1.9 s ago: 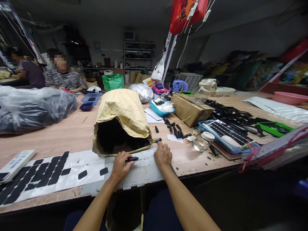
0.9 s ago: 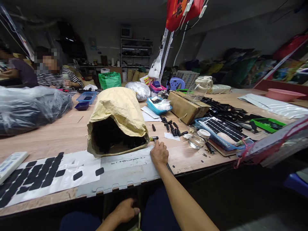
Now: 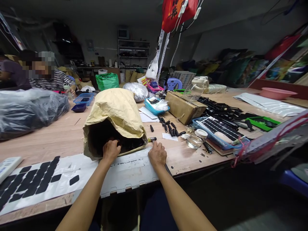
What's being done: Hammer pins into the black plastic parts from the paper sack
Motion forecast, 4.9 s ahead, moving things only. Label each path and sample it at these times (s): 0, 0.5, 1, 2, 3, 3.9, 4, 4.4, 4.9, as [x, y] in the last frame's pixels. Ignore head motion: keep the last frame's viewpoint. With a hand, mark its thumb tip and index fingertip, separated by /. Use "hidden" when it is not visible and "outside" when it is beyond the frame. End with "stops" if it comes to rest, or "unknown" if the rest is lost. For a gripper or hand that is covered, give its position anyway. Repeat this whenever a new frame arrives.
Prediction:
small yellow-faced hammer: [154, 143] [154, 143] [157, 146] [126, 161] [154, 144] stops
left hand: [119, 146]/[119, 142] [123, 160]/[123, 156] [122, 159]/[123, 157] [122, 160]/[122, 158] [124, 160]/[125, 161] unknown
right hand: [154, 148]/[155, 143] [154, 148]/[155, 143] [157, 150]/[156, 144] [129, 165]/[125, 156] [156, 148]/[156, 143] stops

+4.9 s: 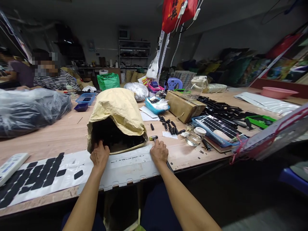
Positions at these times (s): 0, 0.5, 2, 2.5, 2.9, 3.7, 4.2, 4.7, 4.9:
small yellow-faced hammer: [155, 142] [155, 142] [131, 157] [159, 145] [155, 142] stops
left hand: [105, 146]/[103, 142] [125, 159]/[128, 150] [126, 157]/[127, 154] [127, 157]/[127, 155] [128, 158]/[128, 157] unknown
right hand: [156, 146]/[156, 141] [156, 146]/[157, 141] [134, 160]/[130, 154] [160, 148]/[159, 143] [156, 146]/[157, 142] stops

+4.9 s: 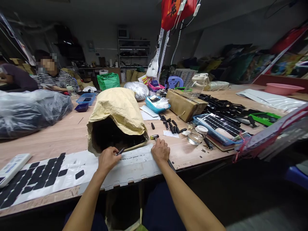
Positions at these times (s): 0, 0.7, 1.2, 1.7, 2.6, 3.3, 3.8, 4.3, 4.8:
small yellow-faced hammer: [156, 141] [159, 143] [135, 155] [130, 157] [153, 142] stops
black plastic part: [120, 152] [125, 155] [126, 155] [124, 156] [126, 157] hidden hidden hidden hidden
left hand: [118, 154]/[118, 153] [125, 157]/[125, 154] [126, 156]/[126, 154] [125, 157]/[126, 154] [128, 159]/[128, 158] [131, 195]/[130, 189] [137, 200]/[138, 202] [108, 149]/[105, 150] [124, 157]/[124, 154]
right hand: [157, 145]/[158, 141] [158, 145]/[158, 141] [138, 158]/[134, 152] [134, 160]/[131, 154] [154, 146]/[154, 142] stops

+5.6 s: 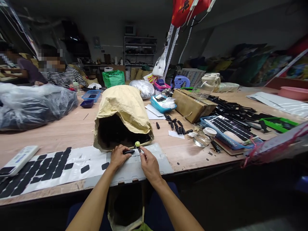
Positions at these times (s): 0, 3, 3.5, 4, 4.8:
small yellow-faced hammer: [141, 151] [158, 141] [157, 142] [161, 144] [135, 155]
right hand: [142, 153]/[139, 146] [159, 145]/[159, 140] [158, 145]/[159, 140] [161, 147]/[160, 141] [138, 157]/[134, 150]

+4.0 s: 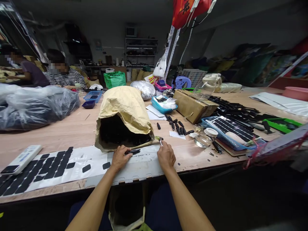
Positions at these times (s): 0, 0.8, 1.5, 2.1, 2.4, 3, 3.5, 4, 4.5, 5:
small yellow-faced hammer: [161, 144] [135, 154] [159, 143] stops
left hand: [131, 153]/[131, 151] [131, 153]/[132, 152] [132, 154]/[132, 152] [133, 157]/[133, 155] [133, 157]/[133, 156] [132, 159]/[132, 157] [133, 156]/[132, 155] [133, 155]/[133, 154] [132, 157]/[132, 157] [133, 153]/[130, 161]
right hand: [161, 147]/[160, 141] [139, 157]/[135, 150] [161, 146]/[161, 142] [161, 147]/[162, 142] [159, 147]/[161, 143] stops

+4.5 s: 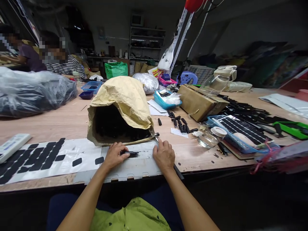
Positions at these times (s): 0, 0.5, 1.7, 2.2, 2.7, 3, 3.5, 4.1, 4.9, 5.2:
small yellow-faced hammer: [157, 141] [157, 140] [157, 141] [157, 140] [157, 141] [157, 141] [160, 144] [137, 156] [167, 141] [164, 138]
right hand: [157, 146]/[159, 139] [157, 146]/[159, 140] [157, 146]/[159, 139] [157, 146]/[159, 139] [157, 146]/[159, 139] [157, 146]/[159, 139] [161, 148]/[160, 140] [140, 160]/[135, 151] [169, 145]/[167, 139] [166, 142]/[165, 137]

